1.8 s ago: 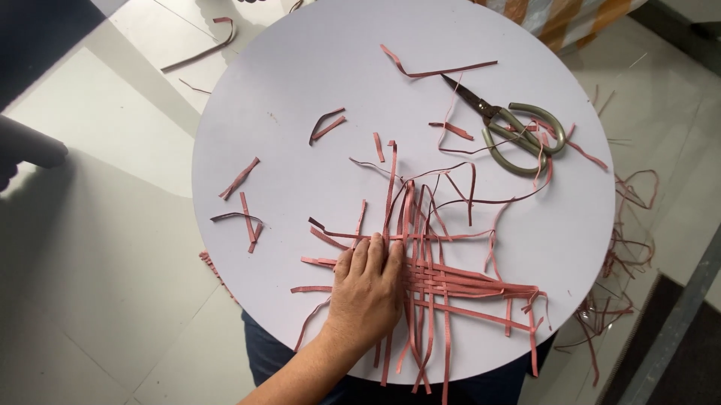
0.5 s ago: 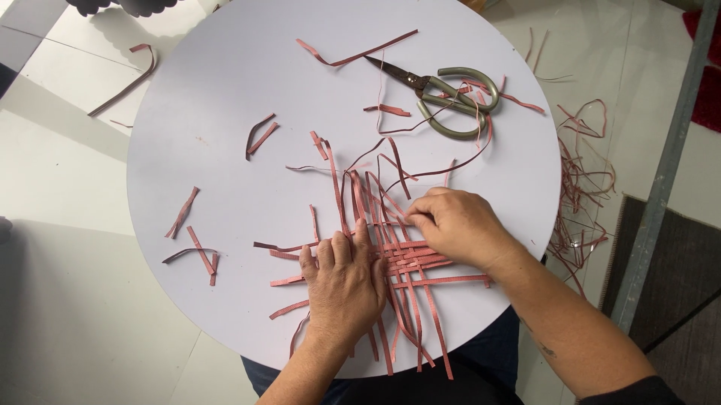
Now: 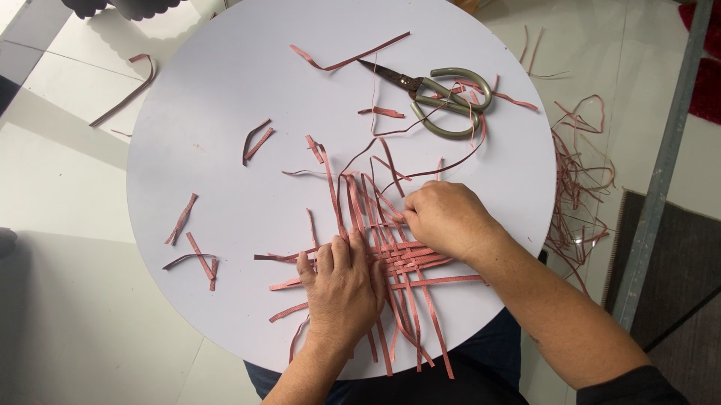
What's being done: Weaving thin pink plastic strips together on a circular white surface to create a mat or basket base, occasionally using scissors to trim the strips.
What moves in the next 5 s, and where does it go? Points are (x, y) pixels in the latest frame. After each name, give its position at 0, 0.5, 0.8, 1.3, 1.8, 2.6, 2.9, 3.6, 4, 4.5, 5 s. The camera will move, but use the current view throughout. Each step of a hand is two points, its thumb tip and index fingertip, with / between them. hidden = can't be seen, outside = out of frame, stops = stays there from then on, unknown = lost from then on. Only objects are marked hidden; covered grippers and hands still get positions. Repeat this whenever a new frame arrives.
woven mat of pink plastic strips: (388, 260) (389, 257) (389, 259) (387, 259) (383, 260) (382, 260) (385, 263) (386, 265) (385, 262) (386, 265) (365, 272)
left hand: (379, 262)/(353, 232) (380, 258)/(356, 237) (382, 260)/(356, 236) (375, 256)/(359, 245) (370, 261)/(359, 253) (371, 265)/(363, 256) (371, 264)/(363, 261) (373, 264)/(362, 255) (373, 263)/(363, 254) (360, 266)/(365, 263) (323, 282)/(322, 246)
right hand: (405, 211)/(419, 226) (402, 221)/(414, 221) (405, 226)/(418, 229) (388, 250)/(390, 230) (388, 250)/(393, 237) (390, 247)/(399, 242) (392, 254)/(396, 244) (389, 277)/(389, 240) (389, 269)/(393, 242) (403, 264)/(395, 255) (383, 272)/(376, 246)

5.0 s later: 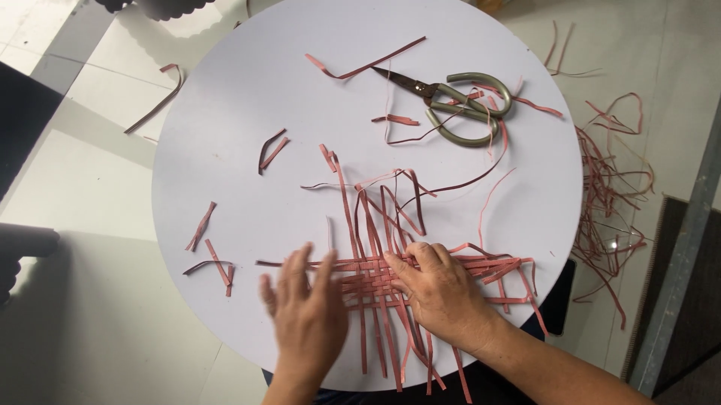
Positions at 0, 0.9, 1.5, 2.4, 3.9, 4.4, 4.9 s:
woven mat of pink plastic strips: (376, 280) (378, 283) (381, 280) (386, 286) (405, 279) stops
left hand: (334, 290)/(333, 254) (357, 292)/(356, 260) (349, 298)/(365, 261) (422, 322)/(404, 281) (413, 295)/(399, 262) (415, 296)/(399, 263) (400, 295)/(402, 261)
right hand: (395, 281)/(388, 254) (394, 284)/(387, 258) (395, 283)/(387, 258) (401, 282)/(391, 263) (432, 291)/(426, 277) (425, 292)/(427, 290) (433, 298)/(427, 284)

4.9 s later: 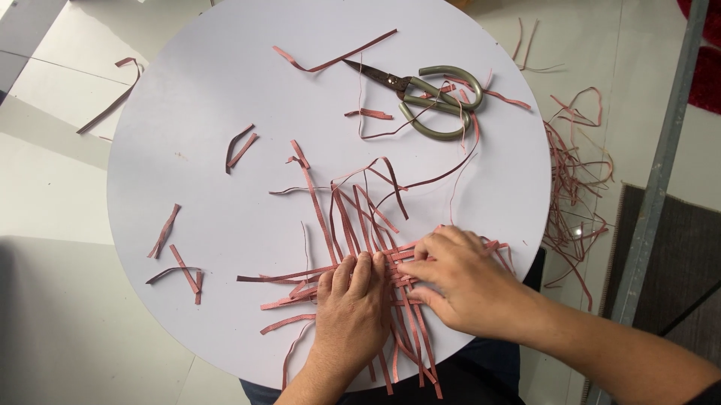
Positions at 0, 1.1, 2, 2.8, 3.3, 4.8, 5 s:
left hand: (379, 289)/(380, 255) (376, 287)/(381, 253) (377, 293)/(383, 255) (362, 302)/(373, 284) (357, 295)/(369, 282) (378, 271)/(370, 272) (382, 270)/(370, 266)
right hand: (412, 291)/(405, 277) (399, 267)/(423, 261) (409, 294)/(414, 291) (414, 282)/(400, 284) (413, 277)/(396, 280) (393, 287)/(387, 258) (402, 285)/(391, 254)

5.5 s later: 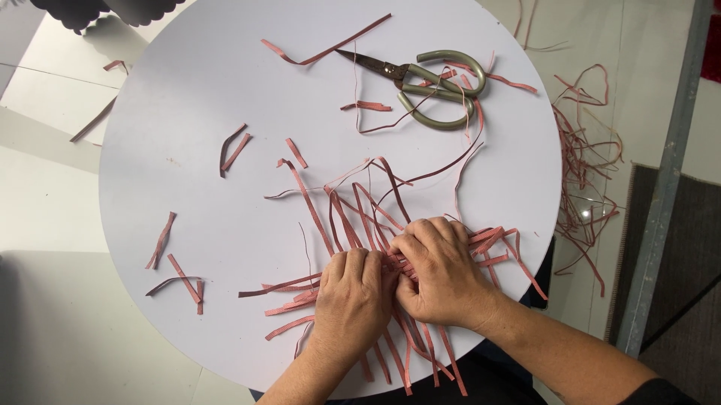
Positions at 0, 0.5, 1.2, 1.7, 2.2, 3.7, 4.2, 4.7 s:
woven mat of pink plastic strips: (392, 272) (398, 273) (371, 291) (361, 287) (363, 285) (394, 282) (417, 302) (411, 290)
left hand: (383, 264)/(376, 273) (391, 271)/(379, 266) (346, 309)/(344, 272) (349, 299)/(351, 281) (353, 298)/(343, 272) (359, 286)/(363, 293) (410, 331)/(419, 311) (428, 307)/(418, 272)
right hand: (409, 279)/(400, 255) (480, 314)/(469, 301) (395, 293)/(376, 270) (369, 284)/(359, 265) (368, 277)/(364, 269) (535, 191)/(539, 178) (534, 191)/(534, 200) (620, 168)/(625, 155)

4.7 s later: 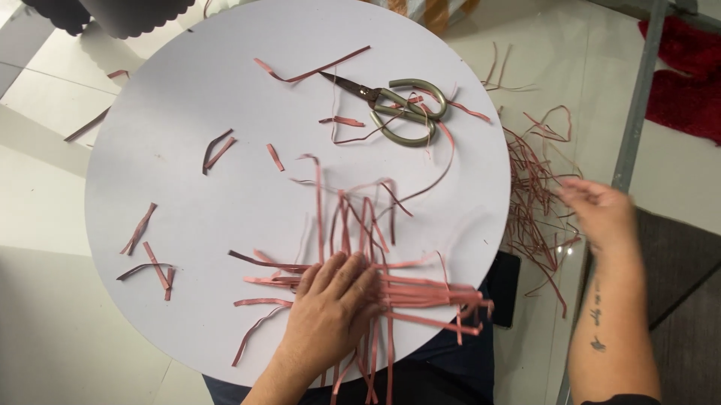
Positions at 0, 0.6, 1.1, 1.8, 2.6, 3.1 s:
woven mat of pink plastic strips: (366, 288) (354, 285) (351, 280) (360, 282) stops
long pink plastic strip: (567, 180) (546, 187) (491, 229) (495, 200) (487, 194) (487, 189)
left hand: (381, 304)/(374, 271) (371, 299)/(358, 267) (367, 292)/(353, 262) (359, 308)/(356, 268) (353, 298)/(367, 283) (352, 303)/(349, 287)
right hand: (560, 192)/(565, 182) (463, 303)/(450, 286) (404, 310)/(385, 305) (385, 299)/(374, 260) (389, 300)/(368, 271) (374, 270)/(386, 268)

